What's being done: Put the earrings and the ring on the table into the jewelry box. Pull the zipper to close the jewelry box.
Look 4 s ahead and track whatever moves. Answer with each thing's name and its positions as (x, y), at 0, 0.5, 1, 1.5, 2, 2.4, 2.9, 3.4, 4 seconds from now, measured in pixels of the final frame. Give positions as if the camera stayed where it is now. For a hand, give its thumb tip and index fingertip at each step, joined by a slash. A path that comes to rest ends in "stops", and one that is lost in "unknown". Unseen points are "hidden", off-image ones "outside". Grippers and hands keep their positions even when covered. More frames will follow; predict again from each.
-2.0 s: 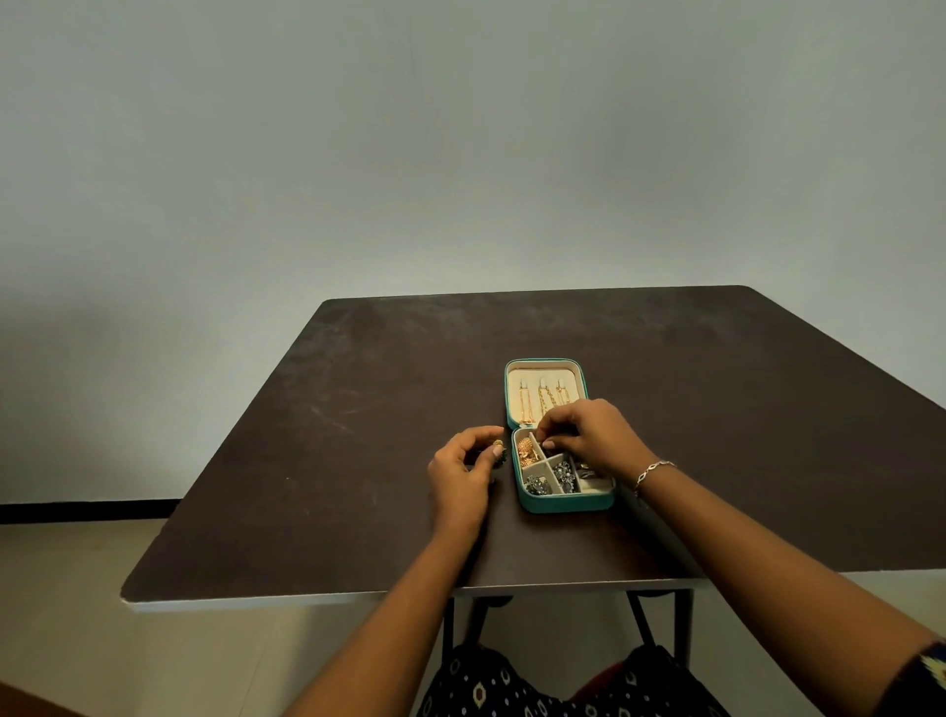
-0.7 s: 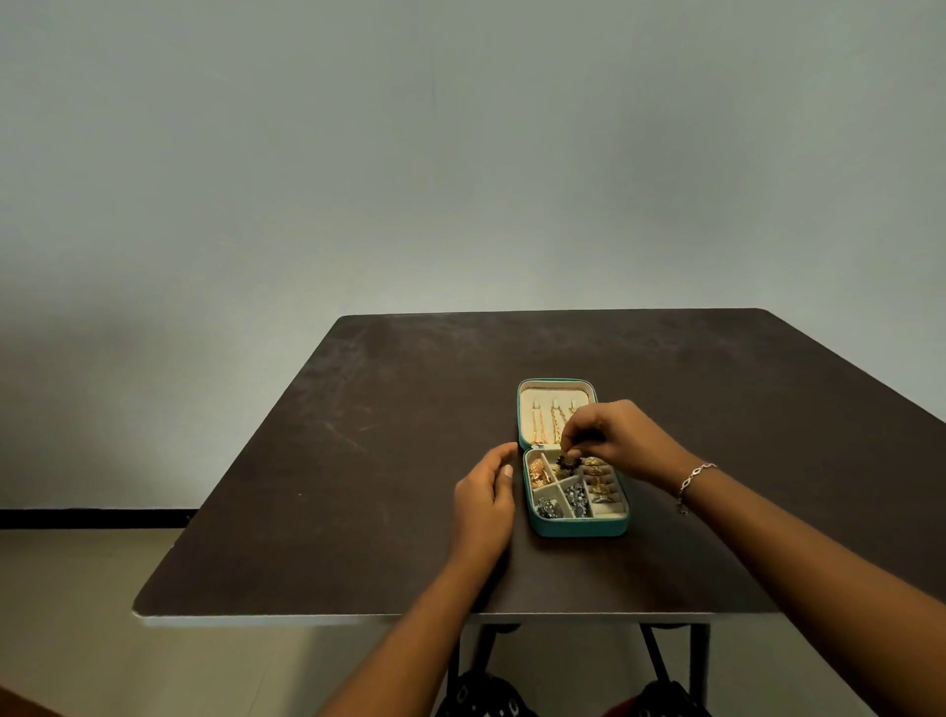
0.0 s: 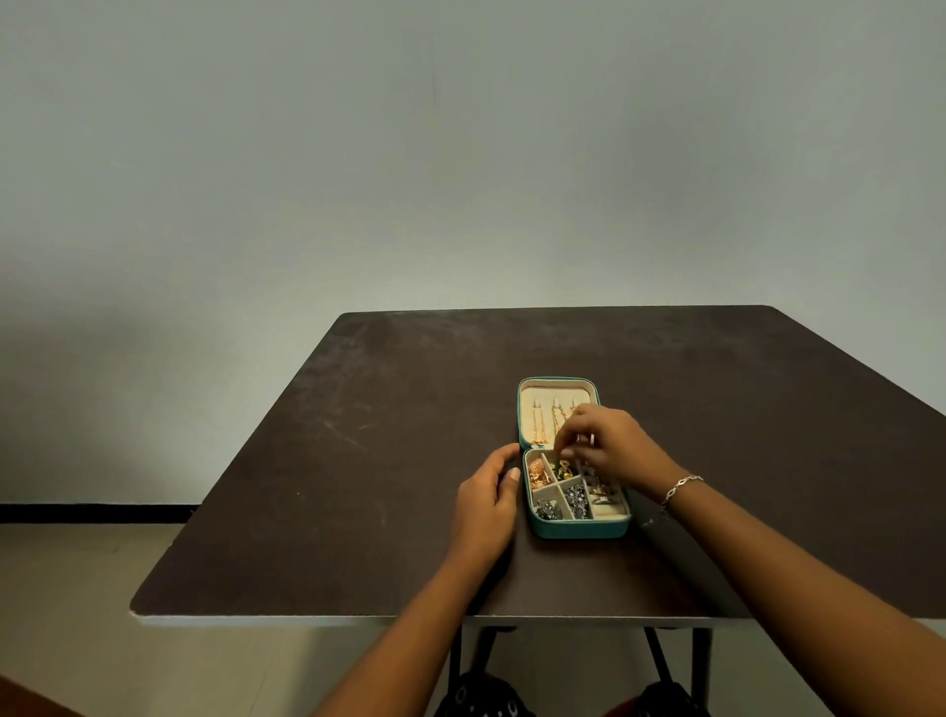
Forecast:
teal jewelry box: (571, 470) (571, 470) (572, 468) (573, 468) (574, 466) (576, 468) (581, 471) (583, 490) (581, 489)
left hand: (513, 465)/(518, 437) (514, 425)/(533, 424) (540, 431)/(544, 423) (530, 450)/(524, 422) (527, 469)/(512, 419) (534, 464)/(518, 417) (530, 431)/(532, 427) (507, 430)/(531, 427) (517, 427)/(544, 420)
right hand: (562, 450)/(555, 449) (633, 425)/(604, 422) (594, 495)/(596, 436) (616, 429)/(603, 424) (618, 442)/(604, 421) (608, 469)/(611, 420) (629, 451)/(616, 425) (636, 450)/(614, 445) (619, 470)/(605, 438)

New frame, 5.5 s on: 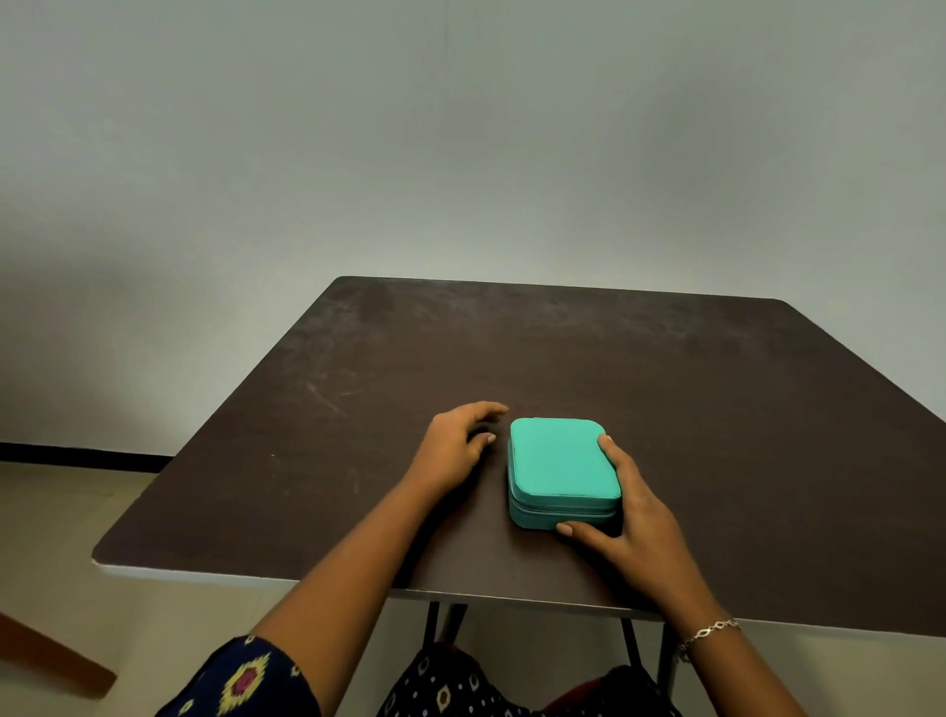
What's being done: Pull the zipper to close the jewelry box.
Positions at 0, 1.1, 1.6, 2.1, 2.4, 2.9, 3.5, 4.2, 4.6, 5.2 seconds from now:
left hand: (485, 435)/(503, 410) (488, 443)/(493, 436) (505, 500)/(504, 496) (551, 532)/(522, 537) (536, 485)/(496, 425) (552, 488)/(514, 408) (557, 496)/(525, 417) (558, 495)/(526, 417) (557, 496)/(533, 419) (533, 521)/(532, 415)
right hand: (556, 525)/(598, 428) (553, 525)/(595, 432) (553, 525)/(595, 433) (554, 523)/(597, 431) (575, 542)/(615, 434) (542, 546)/(557, 550) (515, 543)/(537, 535) (527, 537)/(539, 535) (515, 539)/(538, 537) (529, 539)/(543, 547)

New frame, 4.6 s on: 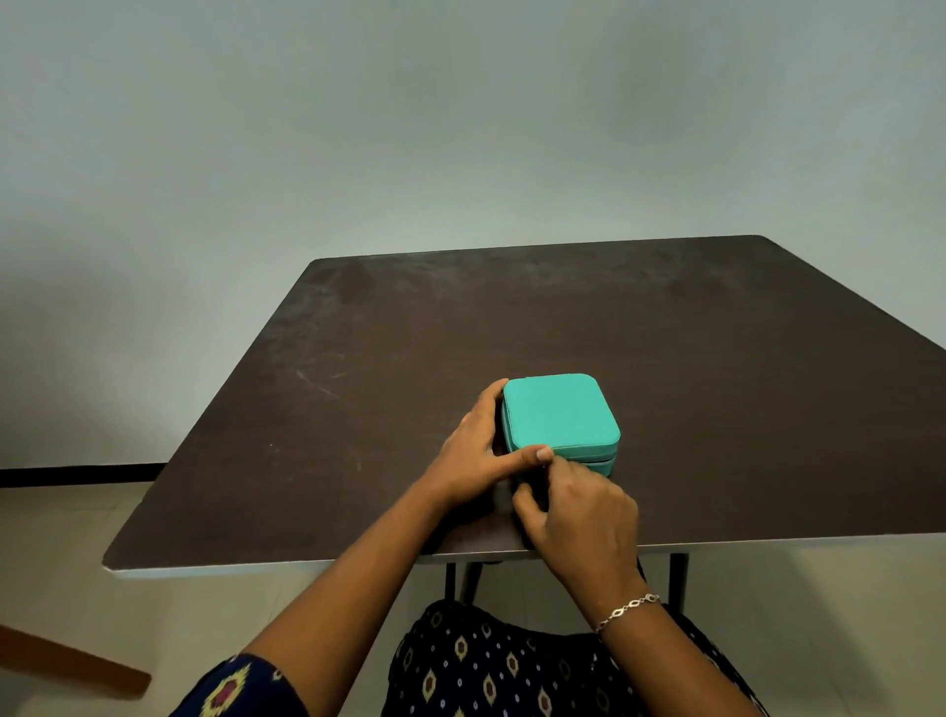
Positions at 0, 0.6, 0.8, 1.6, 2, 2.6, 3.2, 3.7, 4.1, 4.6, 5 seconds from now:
left hand: (558, 449)/(527, 378) (537, 476)/(526, 374) (535, 478)/(511, 374) (545, 474)/(517, 375) (548, 479)/(518, 380) (546, 478)/(516, 384) (555, 480)/(510, 373) (560, 470)/(526, 376) stops
right hand: (521, 496)/(544, 491) (535, 495)/(550, 499) (537, 496)/(552, 501) (547, 496)/(554, 497) (581, 477)/(587, 494) (635, 467)/(638, 484) (635, 440)/(640, 449) (615, 465)/(616, 442) (616, 462)/(610, 453) (626, 442)/(621, 446) (620, 392)/(617, 398)

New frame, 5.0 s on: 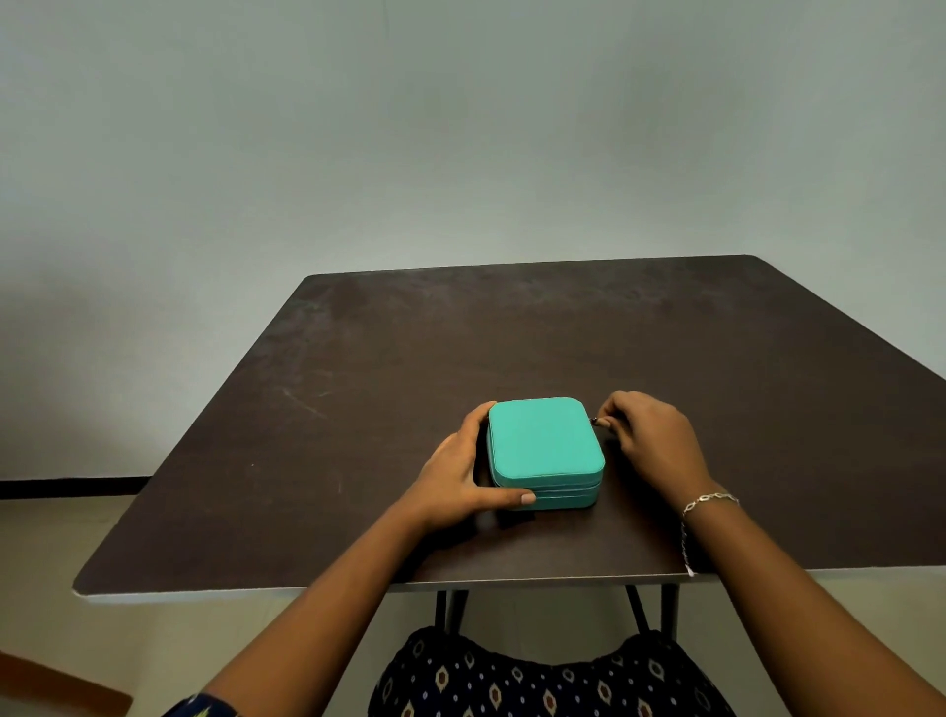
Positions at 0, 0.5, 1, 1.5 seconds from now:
teal jewelry box: (545, 451) (544, 452) (545, 452) (572, 387)
left hand: (540, 496)/(514, 398) (539, 498)/(511, 396) (504, 439)/(485, 418) (537, 352)/(539, 361)
right hand: (606, 414)/(603, 421) (570, 405)/(564, 410) (611, 446)/(585, 439) (635, 382)/(606, 370)

